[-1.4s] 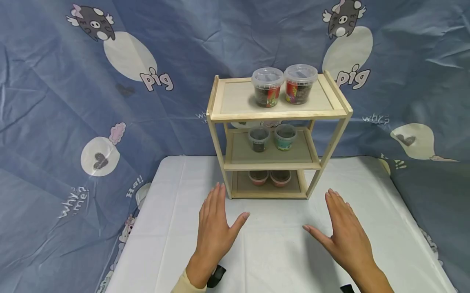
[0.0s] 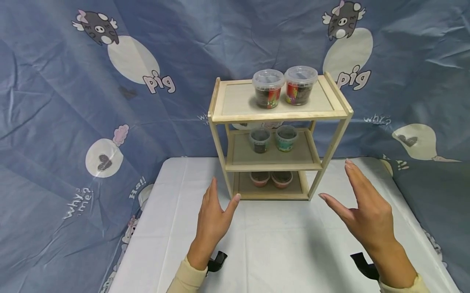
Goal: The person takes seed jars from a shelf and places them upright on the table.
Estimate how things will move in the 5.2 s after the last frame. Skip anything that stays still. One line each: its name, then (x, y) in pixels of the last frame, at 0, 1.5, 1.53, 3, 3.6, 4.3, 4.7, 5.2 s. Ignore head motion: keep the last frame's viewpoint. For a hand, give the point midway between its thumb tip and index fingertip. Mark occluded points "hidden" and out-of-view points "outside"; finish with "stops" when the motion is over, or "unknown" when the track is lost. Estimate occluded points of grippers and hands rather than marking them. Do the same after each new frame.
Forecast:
left hand: (221, 187) (219, 173) (219, 173) (220, 166) (223, 165) (220, 166) stops
right hand: (330, 181) (349, 122) (349, 121) (313, 77) (301, 71) (294, 72) stops

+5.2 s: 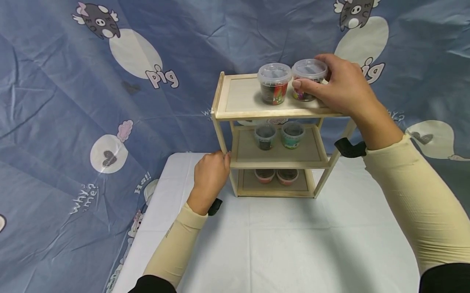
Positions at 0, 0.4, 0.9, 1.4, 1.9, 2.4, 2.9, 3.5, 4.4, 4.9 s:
clear-lidded seed jar with red and yellow label: (308, 80) (311, 77) (327, 76) (355, 83) (384, 107) (395, 131) (391, 165) (392, 184) (376, 206) (369, 211)
right hand: (301, 69) (304, 67) (319, 68) (344, 80) (370, 103) (382, 127) (377, 161) (380, 181) (364, 206) (360, 210)

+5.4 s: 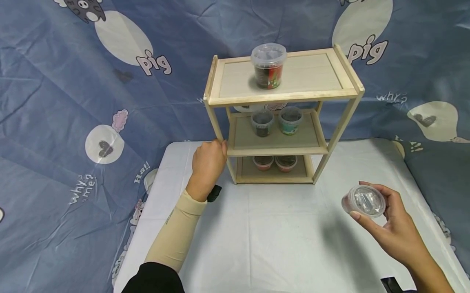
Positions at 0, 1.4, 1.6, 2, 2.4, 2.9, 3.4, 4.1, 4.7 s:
clear-lidded seed jar with red and yellow label: (363, 201) (347, 222) (347, 222) (346, 223) (345, 224) stops
right hand: (356, 200) (340, 217) (340, 217) (340, 220) (338, 221) (339, 221) (342, 220) (351, 204) (359, 188)

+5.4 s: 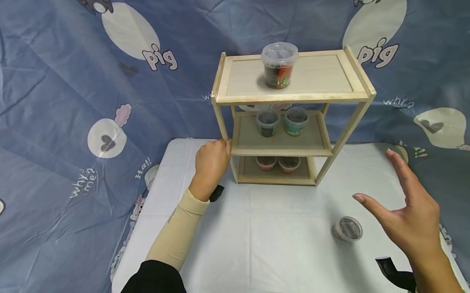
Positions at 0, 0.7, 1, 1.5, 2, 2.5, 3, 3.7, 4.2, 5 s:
right hand: (371, 175) (363, 151) (358, 133) (340, 101) (318, 76) (298, 66) (286, 55) (275, 56) stops

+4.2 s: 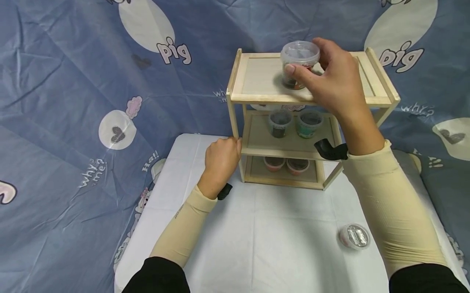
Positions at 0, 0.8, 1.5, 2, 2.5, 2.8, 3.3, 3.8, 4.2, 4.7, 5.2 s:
clear-lidded seed jar with red and green label: (299, 65) (299, 64) (302, 63) (305, 59) (317, 60) (324, 64) (336, 72) (346, 95) (354, 116) (363, 139) (357, 155)
right hand: (294, 55) (295, 56) (296, 56) (300, 53) (309, 54) (318, 59) (329, 69) (341, 94) (349, 114) (356, 137) (350, 154)

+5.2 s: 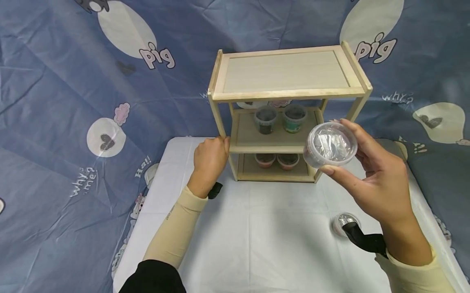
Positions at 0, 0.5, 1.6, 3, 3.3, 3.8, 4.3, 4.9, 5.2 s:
clear-lidded seed jar with red and green label: (330, 146) (328, 163) (320, 193) (319, 214) (317, 215) (315, 217) (312, 218) (313, 218) (315, 220)
right hand: (325, 145) (325, 164) (317, 192) (315, 212) (313, 214) (310, 217) (307, 218) (308, 218) (312, 220)

